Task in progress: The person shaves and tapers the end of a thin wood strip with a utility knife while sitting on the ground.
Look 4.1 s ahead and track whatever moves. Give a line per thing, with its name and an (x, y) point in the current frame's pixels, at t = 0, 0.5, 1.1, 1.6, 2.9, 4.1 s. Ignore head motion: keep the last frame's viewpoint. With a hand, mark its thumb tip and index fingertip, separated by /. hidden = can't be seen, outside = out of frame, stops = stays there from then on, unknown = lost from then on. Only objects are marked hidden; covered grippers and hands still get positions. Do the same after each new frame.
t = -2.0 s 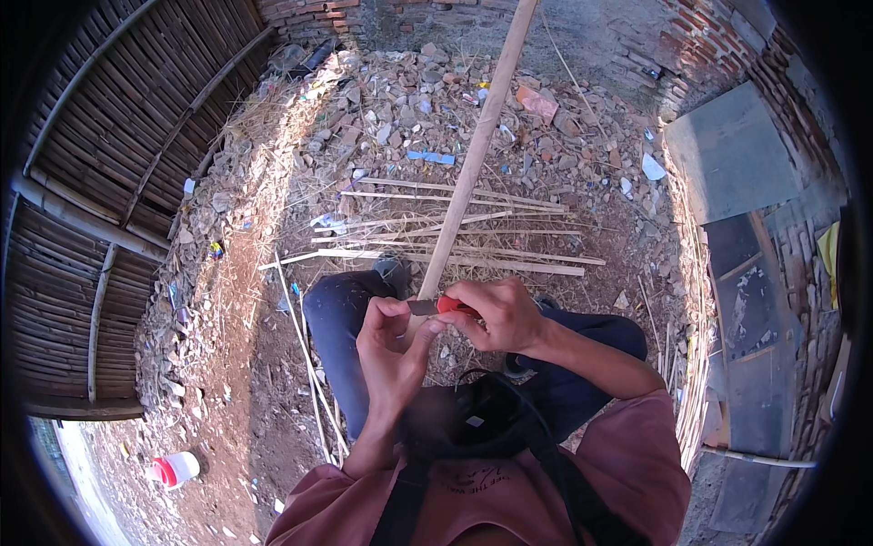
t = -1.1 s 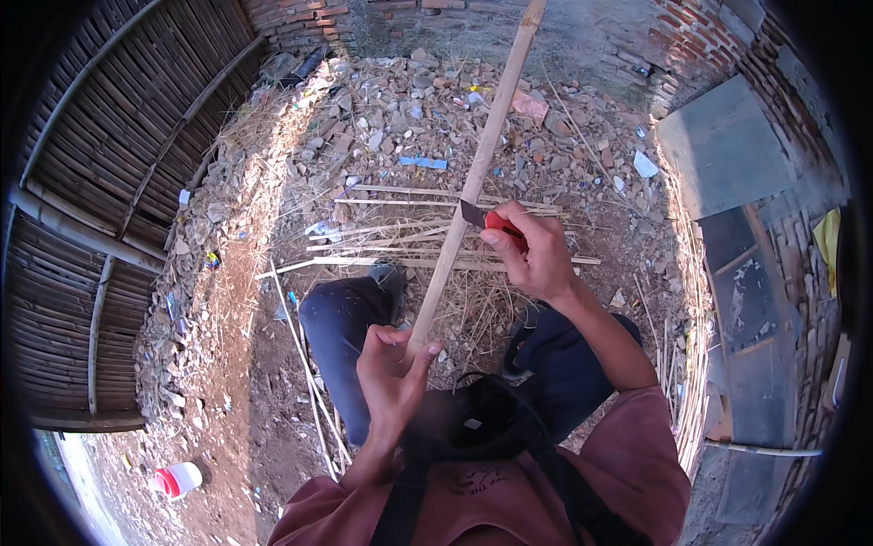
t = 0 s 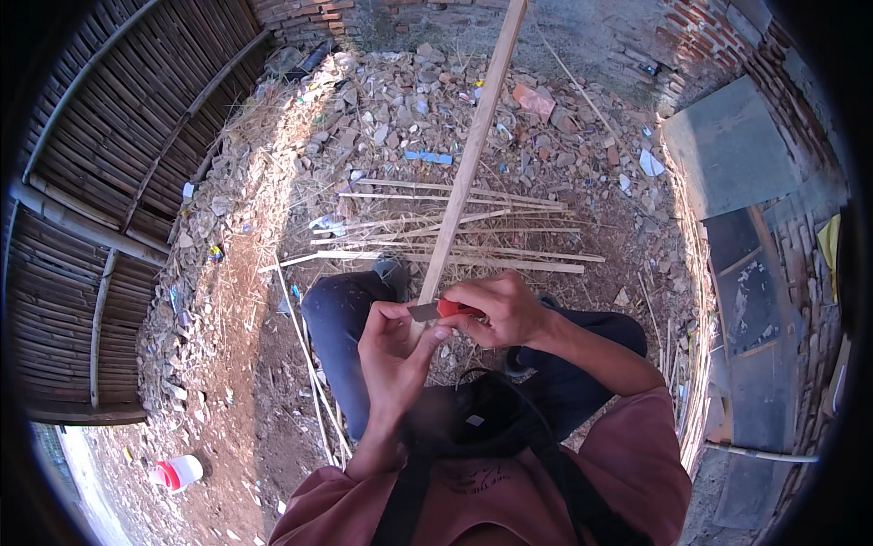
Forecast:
long flat bamboo strip: (462, 184) (460, 185) (466, 193) (463, 197) (486, 235) (471, 195)
red utility knife: (456, 308) (453, 304) (464, 279) (469, 267) (576, 157) (460, 308)
left hand: (441, 325)/(408, 316) (442, 321)/(408, 315) (437, 312)/(409, 312) (423, 317)/(401, 322) (413, 365)/(393, 366) (452, 327)/(412, 308)
right hand: (446, 323)/(448, 304) (441, 315)/(446, 300) (448, 294)/(457, 280) (455, 281)/(465, 265) (580, 135)/(561, 157) (444, 326)/(449, 305)

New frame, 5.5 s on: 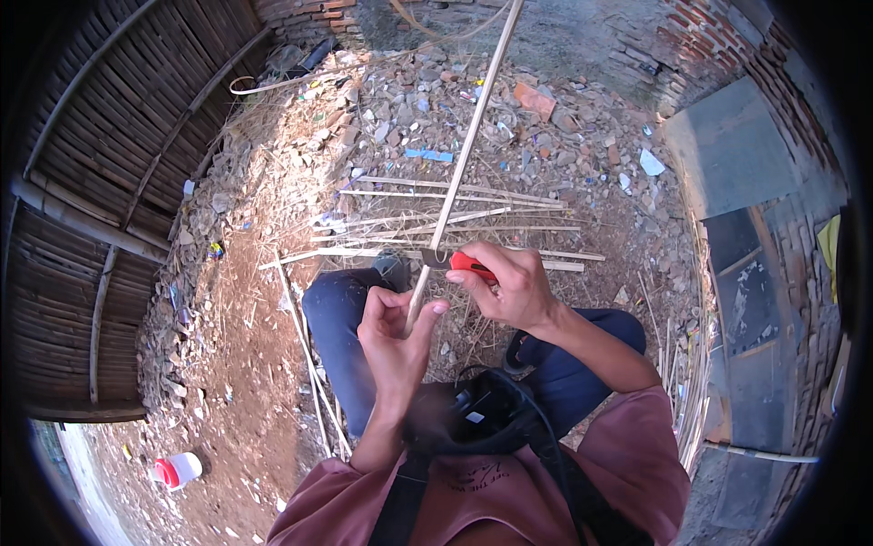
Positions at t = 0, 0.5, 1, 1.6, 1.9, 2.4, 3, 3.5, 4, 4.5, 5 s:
long flat bamboo strip: (454, 184) (453, 179) (461, 175) (453, 174) (458, 175) (457, 180) (459, 214) (462, 229) (457, 240) (462, 246) (440, 225)
red utility knife: (469, 263) (467, 279) (456, 293) (452, 289) (458, 280) (471, 249) (505, 194) (529, 154) (533, 146) (548, 165) (519, 184)
left hand: (439, 300)/(410, 305) (451, 310)/(419, 300) (445, 309)/(415, 302) (437, 302)/(409, 302) (436, 296)/(411, 300) (439, 306)/(412, 307) (428, 327)/(406, 333) (417, 350)/(401, 356) (413, 366)/(395, 371) (404, 365)/(394, 367) (391, 352)/(378, 357)
right hand: (449, 281)/(458, 264) (453, 289)/(460, 272) (444, 308)/(450, 289) (445, 300)/(451, 287) (447, 292)/(451, 281) (457, 261)/(467, 247) (491, 203)/(497, 192) (515, 158)/(519, 157) (517, 146)/(525, 146) (543, 144)/(534, 167) (505, 191)/(513, 191)

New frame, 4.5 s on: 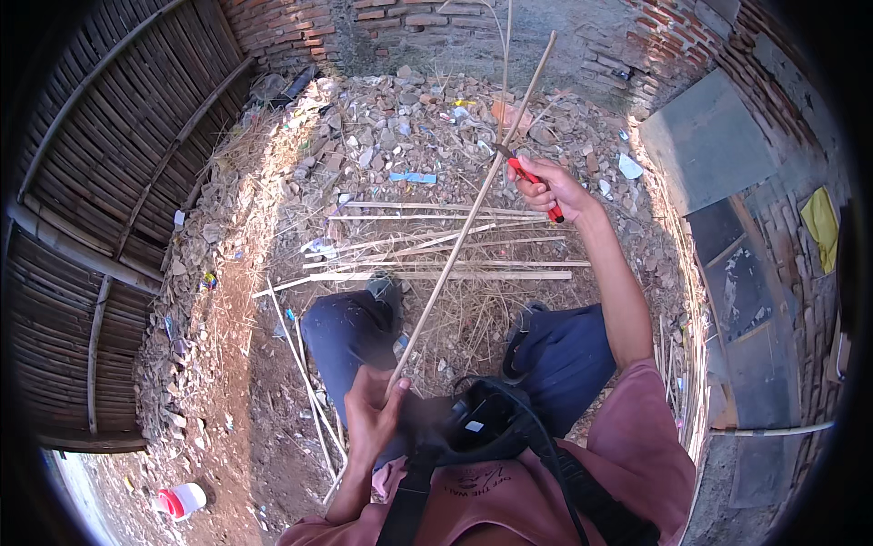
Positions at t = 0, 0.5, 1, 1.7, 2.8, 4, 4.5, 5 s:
long flat bamboo strip: (452, 261) (429, 242) (418, 235) (435, 244) (420, 249) (438, 241) (437, 237) (444, 237)
red utility knife: (527, 177) (501, 198) (544, 155) (512, 162) (524, 218) (497, 229) (474, 246) (473, 250)
left hand: (404, 378)/(394, 381) (390, 366)/(378, 372) (382, 358)/(364, 363) (381, 365)/(360, 359) (418, 269)/(413, 245) (432, 273)/(427, 251) (442, 270)/(427, 264) (460, 268)/(445, 261)
right hand: (521, 158)/(514, 181) (488, 206)/(496, 205) (512, 152)/(496, 141) (496, 162)/(496, 165) (506, 226)/(500, 224) (485, 237)/(487, 216) (466, 258)/(469, 231) (468, 260)/(467, 238)

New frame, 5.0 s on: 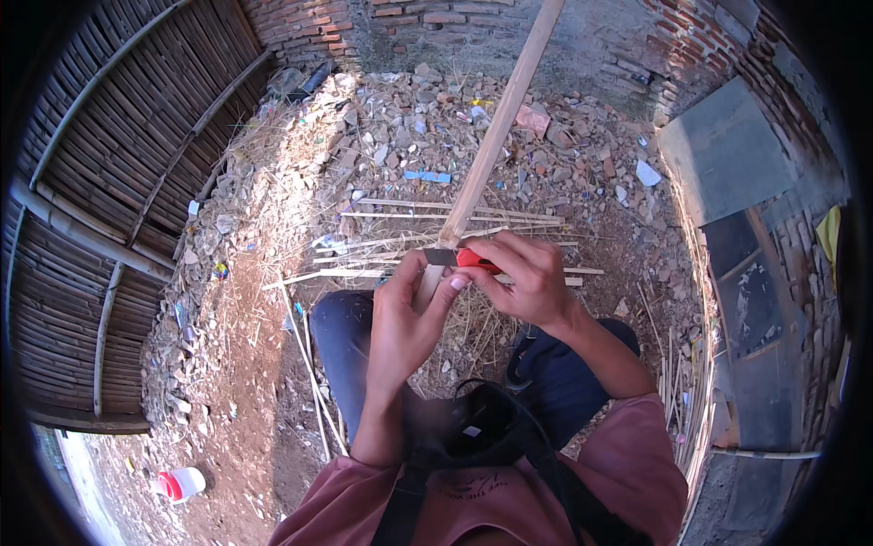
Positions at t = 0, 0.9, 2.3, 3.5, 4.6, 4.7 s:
left hand: (460, 275)/(447, 267) (458, 271)/(440, 273) (476, 285)/(438, 288) (481, 272)/(436, 287) stops

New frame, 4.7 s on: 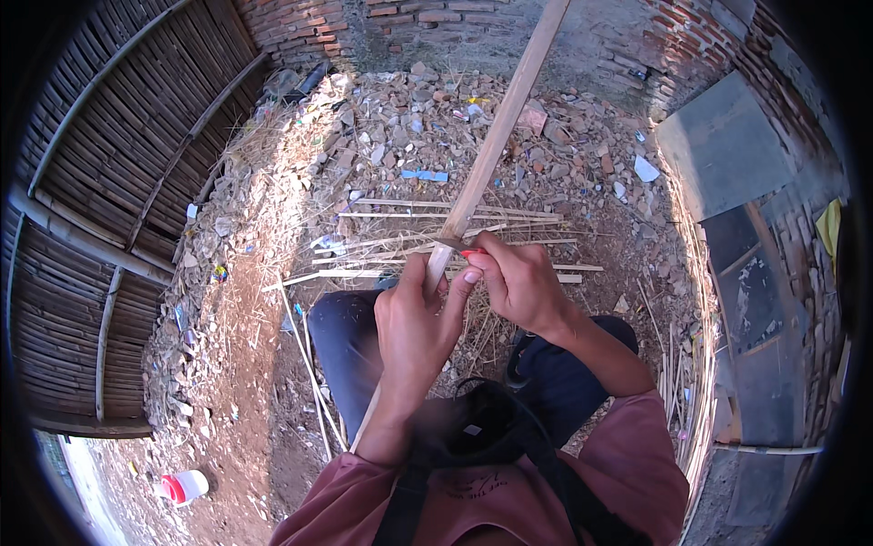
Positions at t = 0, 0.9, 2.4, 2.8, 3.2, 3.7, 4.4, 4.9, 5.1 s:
long flat bamboo strip: (445, 250) (443, 250) (451, 243) (440, 235) (470, 231) (515, 246) (490, 223) (470, 212) (477, 211)
red utility knife: (476, 254) (474, 253) (465, 269) (504, 219) (512, 224) (610, 162) (540, 212) (473, 300) (469, 301)
left hand: (477, 271)/(436, 282) (473, 270)/(440, 289) (479, 272)/(448, 278) (451, 254)/(431, 279) (460, 260)/(452, 276) (408, 416)/(388, 350) (410, 344)/(405, 349) (417, 333)/(424, 342) (423, 332)/(439, 324)
right hand: (468, 257)/(473, 253) (464, 257)/(470, 251) (468, 263)/(465, 283) (495, 226)/(470, 225) (477, 231)/(461, 228) (596, 134)/(572, 134) (548, 198)/(526, 202) (458, 320)/(459, 293) (453, 321)/(455, 293)

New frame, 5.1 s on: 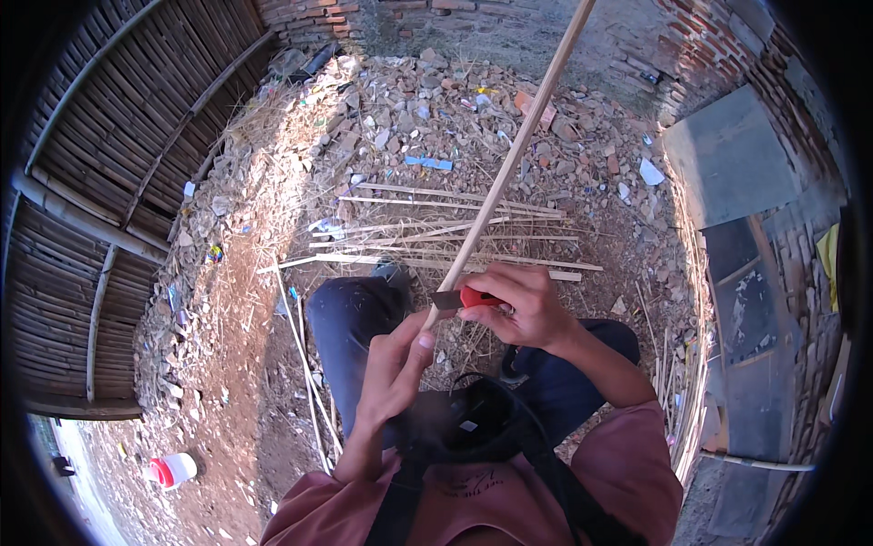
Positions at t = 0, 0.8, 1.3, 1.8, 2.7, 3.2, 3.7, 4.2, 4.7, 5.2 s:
long flat bamboo strip: (490, 205) (486, 204) (481, 209) (477, 210) (473, 229) (489, 237) (493, 245) (500, 242) (489, 216) (486, 202)
red utility knife: (476, 298) (481, 296) (482, 287) (480, 286) (531, 217) (578, 155) (590, 142) (580, 167) (536, 228) (534, 237)
left hand: (427, 327)/(443, 318) (434, 327)/(430, 300) (433, 330)/(427, 303) (428, 333)/(418, 308) (423, 356)/(412, 334) (410, 383)/(407, 361) (408, 395)/(405, 373) (408, 392)/(409, 382) (429, 349)/(429, 348) (472, 323)/(444, 319)
right hand: (459, 317)/(462, 288) (465, 317)/(467, 286) (465, 305)/(472, 277) (464, 302)/(470, 276) (515, 221)/(522, 202) (561, 156)/(565, 146) (574, 140)/(579, 132) (595, 143)/(555, 147) (501, 230)/(485, 203) (503, 247)/(499, 221)

